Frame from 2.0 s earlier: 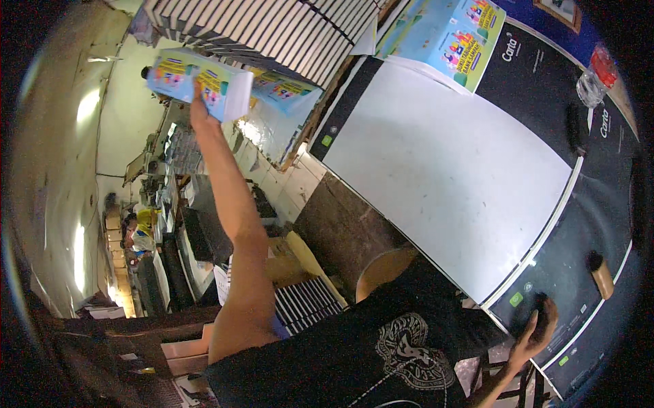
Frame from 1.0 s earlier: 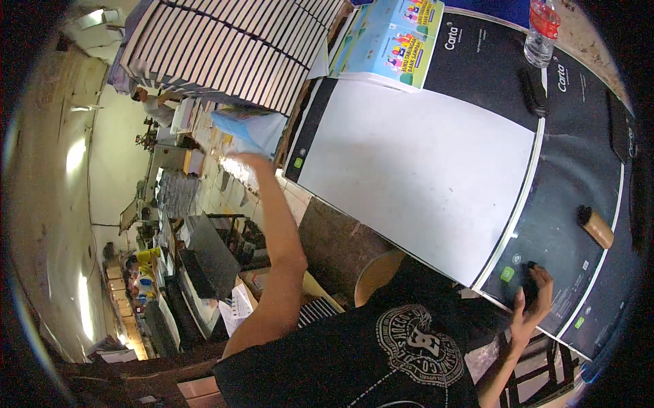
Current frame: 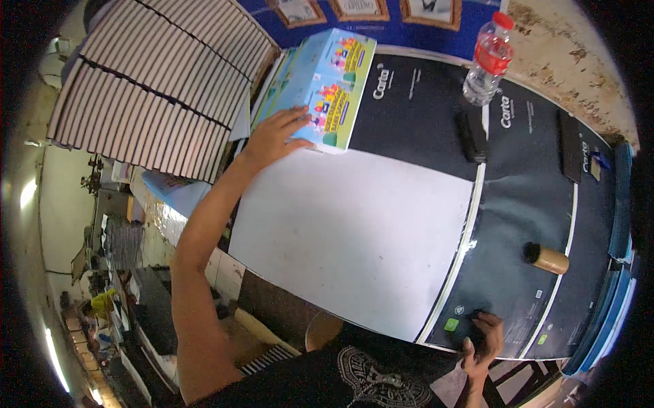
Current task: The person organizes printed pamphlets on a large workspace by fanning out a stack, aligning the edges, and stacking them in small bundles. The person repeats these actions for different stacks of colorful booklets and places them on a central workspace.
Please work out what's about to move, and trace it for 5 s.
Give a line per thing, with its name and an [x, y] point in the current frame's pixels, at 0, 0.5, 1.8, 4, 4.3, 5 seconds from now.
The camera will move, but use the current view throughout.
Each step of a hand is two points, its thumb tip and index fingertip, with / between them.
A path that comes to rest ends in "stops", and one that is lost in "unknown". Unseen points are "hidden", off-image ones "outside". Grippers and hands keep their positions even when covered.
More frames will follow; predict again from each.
bundle of colorful booklets: [319, 90] [319, 91] [300, 55] [359, 331] [444, 364] [450, 316]
left hand: [308, 146]/[309, 119] [307, 138]/[309, 119] [280, 92]/[279, 85] [347, 276]/[340, 229] [375, 298]/[359, 280] [409, 285]/[442, 276]
right hand: [463, 340]/[475, 322] [462, 342]/[475, 323] [460, 330]/[466, 320] [437, 337]/[457, 309] [455, 357]/[495, 314] [458, 342]/[517, 299]

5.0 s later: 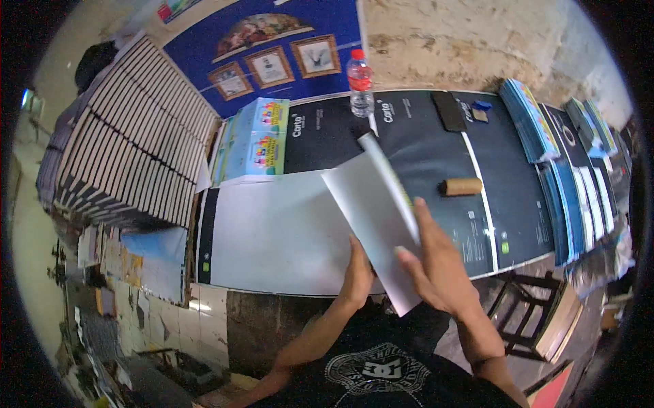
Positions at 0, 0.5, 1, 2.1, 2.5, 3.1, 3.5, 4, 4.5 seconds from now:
bundle of colorful booklets: [376, 222] [388, 240] [392, 245] [380, 246] stops
small dark creasing tool: hidden hidden hidden [388, 225] [348, 199] [386, 245] [398, 247] [478, 141] [465, 113]
left hand: [349, 234]/[378, 231] [340, 179]/[325, 166] [380, 192]/[365, 169] [377, 244]/[357, 219] [368, 243]/[351, 224] [374, 243]/[358, 220] [371, 239]/[353, 215] [368, 241]/[351, 217] [364, 241]/[347, 219]
right hand: [403, 249]/[427, 201] [347, 265]/[379, 231] [350, 243]/[361, 187] [381, 203]/[376, 208] [331, 224]/[330, 181] [380, 270]/[374, 215] [400, 289]/[394, 236] [481, 125]/[485, 112] [496, 130]/[491, 117]

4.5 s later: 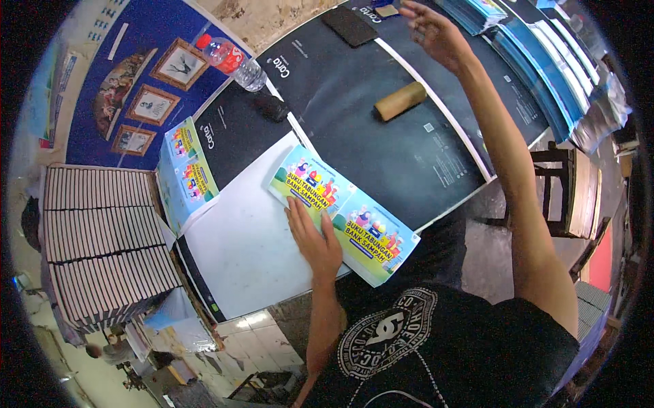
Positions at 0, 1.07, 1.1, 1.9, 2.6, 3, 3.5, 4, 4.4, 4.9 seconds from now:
bundle of colorful booklets: [342, 212] [342, 215] [342, 215] [331, 225] [309, 243] [318, 235] [328, 232] [319, 240] stops
colorful folded booklet: hidden hidden hidden hidden [365, 216] [352, 216] [331, 216] stops
left hand: [325, 215]/[297, 200] [311, 223]/[326, 210] [311, 226]/[328, 213] [298, 234]/[324, 216] [277, 255]/[299, 241] [288, 251]/[307, 236] [296, 242]/[321, 227] [284, 245]/[309, 228] [289, 250]/[311, 232] [295, 249]/[317, 234]
right hand: [416, 16]/[402, 5] [354, 211]/[363, 194] [352, 213]/[361, 202] [341, 223]/[350, 224] [369, 209]/[373, 191] [349, 233]/[359, 225] [344, 235]/[354, 218] [349, 234]/[351, 218] [358, 216]/[360, 190] [343, 236]/[347, 215]

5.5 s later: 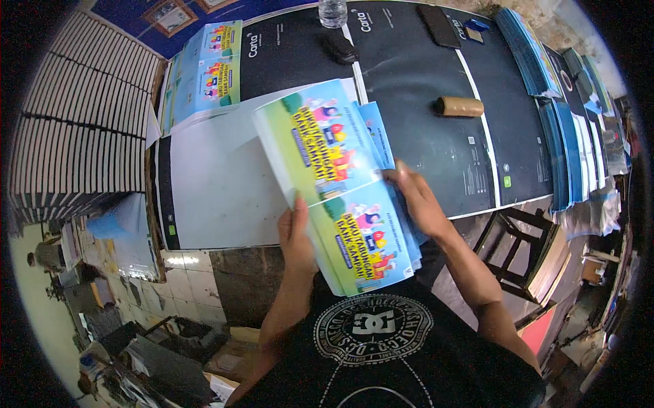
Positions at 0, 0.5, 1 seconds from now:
bundle of colorful booklets: [339, 192] [316, 204] [331, 199]
left hand: [294, 198]/[317, 192] [274, 212]/[296, 201] [293, 201]/[325, 192]
right hand: [383, 185]/[378, 164] [383, 183]/[383, 151] [358, 208]/[368, 165]

